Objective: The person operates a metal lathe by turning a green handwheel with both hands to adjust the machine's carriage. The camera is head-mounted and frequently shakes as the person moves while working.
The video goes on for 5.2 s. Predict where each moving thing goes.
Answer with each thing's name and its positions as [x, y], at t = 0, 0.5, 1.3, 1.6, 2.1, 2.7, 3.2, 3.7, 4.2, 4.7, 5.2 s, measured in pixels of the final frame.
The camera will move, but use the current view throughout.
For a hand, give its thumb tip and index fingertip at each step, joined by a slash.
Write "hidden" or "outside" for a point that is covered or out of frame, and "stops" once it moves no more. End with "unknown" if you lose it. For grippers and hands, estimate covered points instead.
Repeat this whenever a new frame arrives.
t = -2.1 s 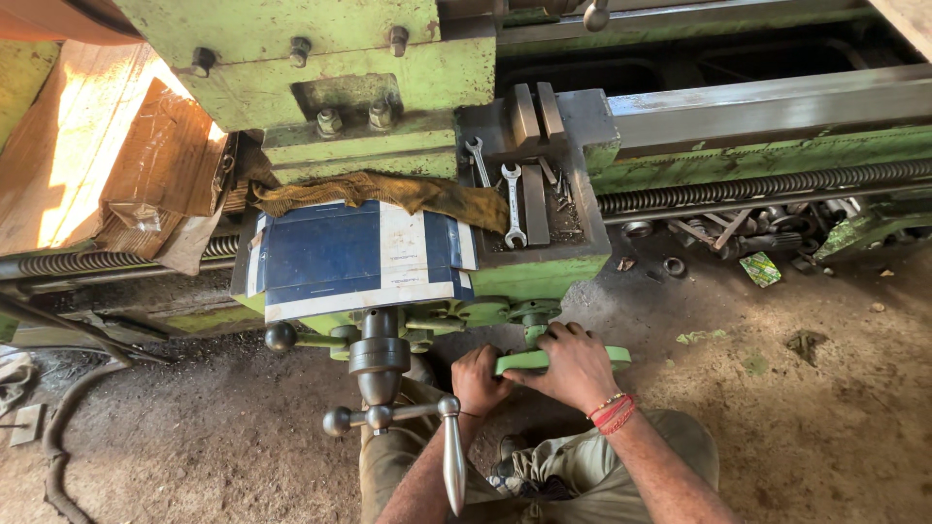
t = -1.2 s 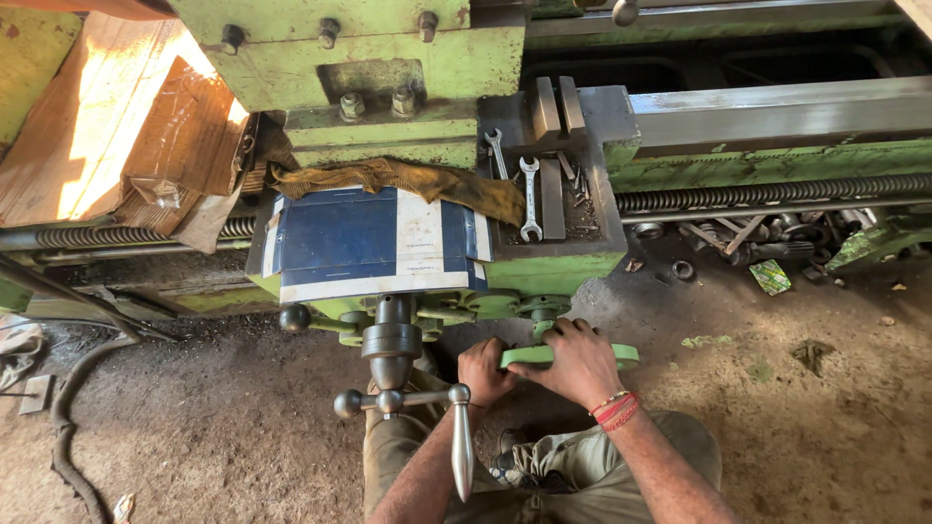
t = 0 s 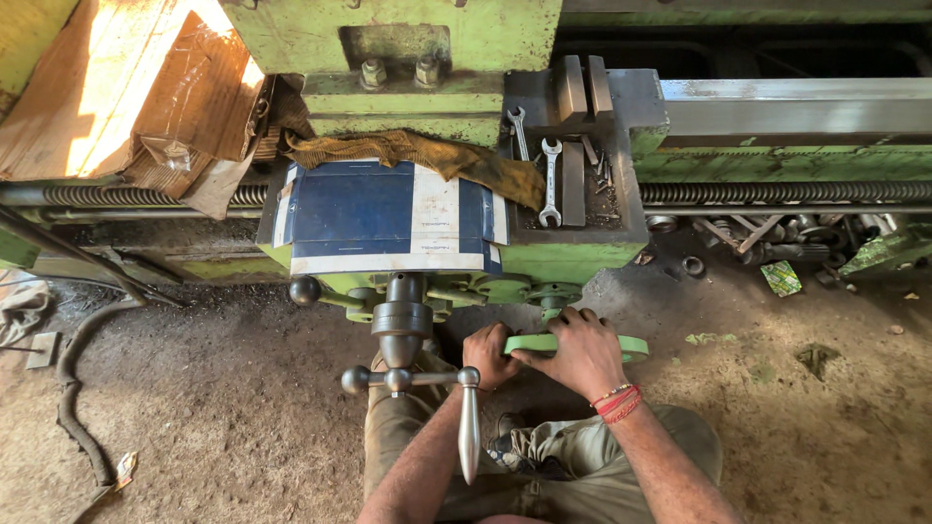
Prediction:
left hand: [519, 350]/[506, 337] [517, 348]/[505, 338] [510, 354]/[498, 343] [507, 352]/[497, 344] [505, 351]/[494, 344] [507, 358]/[489, 346] [511, 348]/[497, 337] [514, 338]/[496, 336] [513, 337]/[496, 334] [511, 334]/[495, 333] [512, 339]/[506, 323]
right hand: [516, 358]/[554, 332] [516, 359]/[553, 334] [512, 362]/[547, 337] [510, 367]/[544, 340] [506, 368]/[543, 342] [503, 364]/[542, 340] [505, 359]/[542, 340] [504, 356]/[539, 339] [502, 356]/[537, 336] [501, 355]/[538, 334] [501, 350]/[529, 319]

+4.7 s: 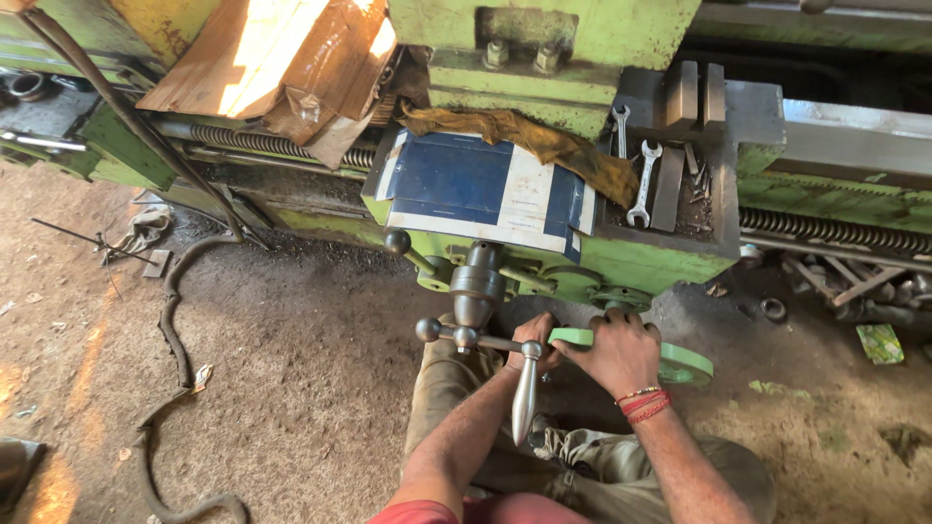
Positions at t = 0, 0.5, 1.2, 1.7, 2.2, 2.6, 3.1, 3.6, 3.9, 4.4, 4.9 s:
green handwheel: [632, 355] [637, 353] [621, 348] [621, 347] [616, 347] [619, 349] [618, 350] [621, 359] [608, 363] [585, 353] [585, 350]
left hand: [569, 332]/[553, 327] [570, 336]/[566, 319] [578, 337]/[568, 316] [575, 337]/[565, 320] [576, 337]/[564, 320] [575, 340]/[564, 319] [575, 340]/[565, 321] [555, 352]/[547, 326] [542, 351]/[535, 328] [522, 335]/[513, 314] [531, 326]/[527, 311]
right hand: [558, 347]/[598, 336] [559, 343]/[593, 320] [612, 344]/[646, 323] [607, 342]/[642, 324] [602, 344]/[638, 328] [602, 347]/[639, 326] [597, 350]/[636, 336] [582, 359]/[625, 342] [571, 363]/[616, 343] [549, 354]/[583, 347] [537, 345]/[580, 340]

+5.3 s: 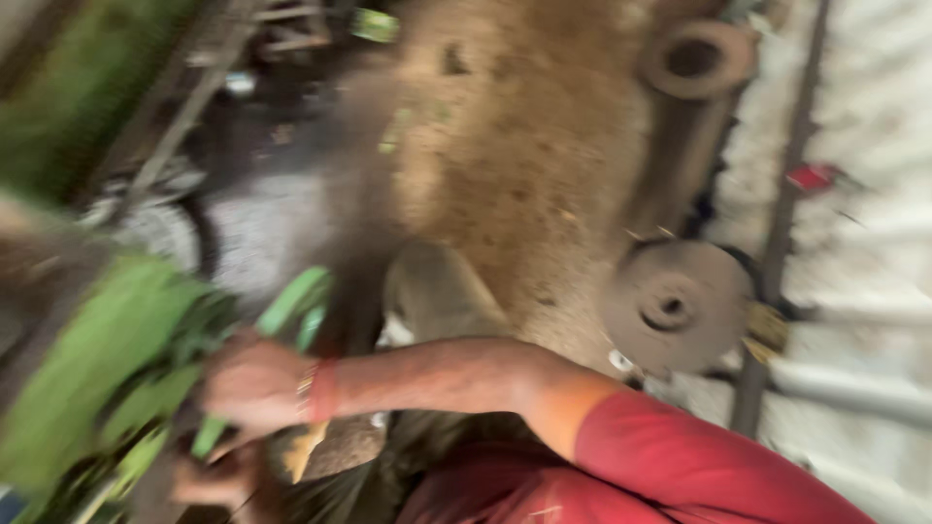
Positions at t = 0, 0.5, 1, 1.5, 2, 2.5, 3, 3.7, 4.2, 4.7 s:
green handwheel: [265, 361] [274, 361] [274, 342] [262, 343] [248, 343] [251, 345] [254, 334] [254, 345] stops
left hand: [224, 431]/[199, 415] [257, 403]/[228, 414] [260, 392]/[230, 406] [246, 392]/[219, 402] [228, 394]/[193, 395] [231, 394]/[199, 401] [236, 392]/[201, 397] [232, 397]/[204, 403] [229, 395]/[208, 402] [241, 389]/[198, 400]
right hand: [237, 455]/[238, 398] [252, 437]/[257, 364] [234, 421]/[228, 354] [235, 412]/[222, 347] [241, 363]/[237, 303] [246, 346]/[204, 304] [256, 327]/[210, 291] [234, 392]/[224, 330] [229, 402]/[224, 339] [232, 412]/[246, 347]

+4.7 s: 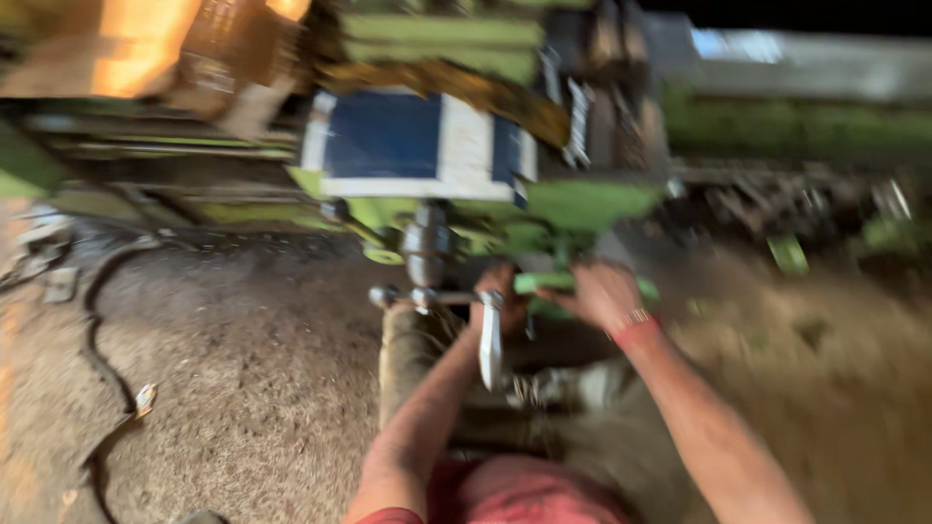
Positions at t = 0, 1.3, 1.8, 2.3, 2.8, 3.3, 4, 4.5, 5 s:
left hand: [531, 293]/[518, 270] [534, 299]/[517, 280] [547, 311]/[518, 290] [544, 305]/[515, 284] [536, 296]/[511, 279] [545, 293]/[504, 269] [547, 299]/[552, 278] [539, 298]/[555, 284] [552, 293]/[515, 271]
right hand: [539, 296]/[578, 284] [545, 305]/[569, 275] [557, 309]/[583, 285] [556, 302]/[587, 282] [547, 300]/[582, 273] [545, 293]/[583, 271] [547, 294]/[577, 260] stops

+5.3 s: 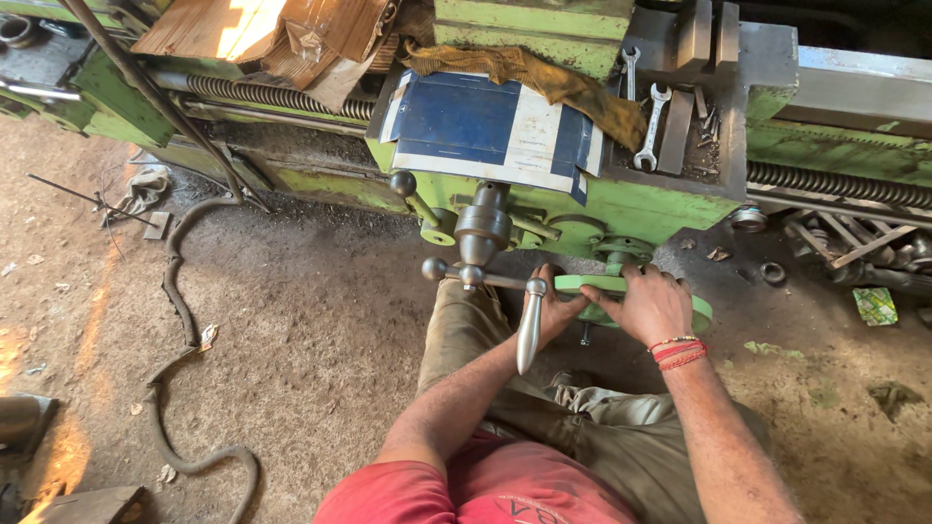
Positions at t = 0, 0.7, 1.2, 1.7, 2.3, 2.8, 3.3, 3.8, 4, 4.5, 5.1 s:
left hand: [592, 300]/[572, 272] [588, 299]/[557, 278] [586, 297]/[552, 274] [583, 294]/[557, 273] [584, 295]/[551, 259] [582, 293]/[546, 262] [567, 295]/[535, 269] [559, 295]/[537, 273] [559, 293]/[533, 269] [564, 297]/[539, 267] [577, 292]/[543, 262]
right hand: [584, 292]/[623, 264] [581, 296]/[622, 272] [579, 295]/[622, 268] [575, 294]/[618, 270] [574, 294]/[616, 278] [571, 294]/[613, 276] [566, 297]/[607, 274] [564, 297]/[602, 278] [560, 297]/[602, 275] [560, 298]/[601, 279] [570, 296]/[605, 271]

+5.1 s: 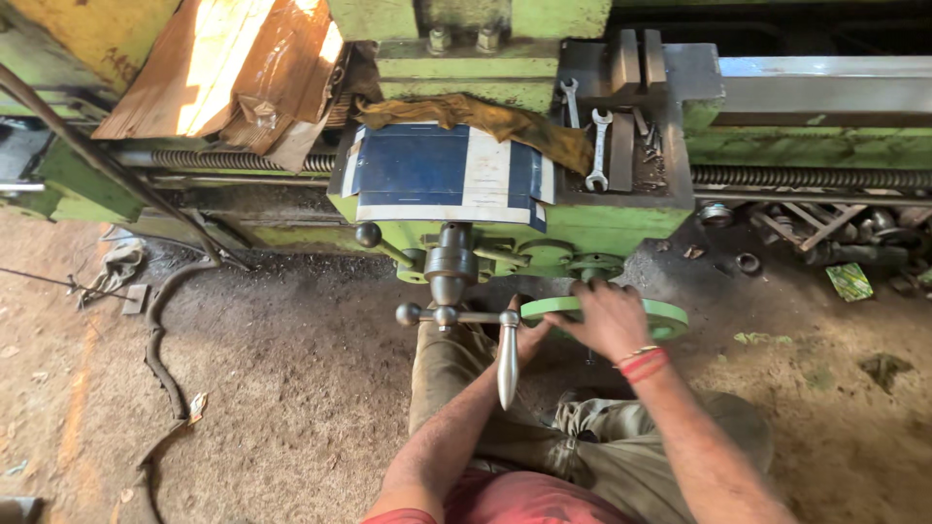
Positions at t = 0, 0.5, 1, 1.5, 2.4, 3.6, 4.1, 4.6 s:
green handwheel: [603, 316] [603, 317] [612, 320] [598, 322] [589, 323] stops
left hand: [557, 313]/[521, 287] [553, 321]/[534, 305] [557, 320]/[539, 301] [541, 309]/[536, 289] [526, 311]/[523, 297] stops
right hand: [548, 320]/[579, 290] [571, 319]/[603, 296] [560, 325]/[596, 301] [545, 327]/[585, 313] [552, 331]/[588, 300] [553, 332]/[590, 309] stops

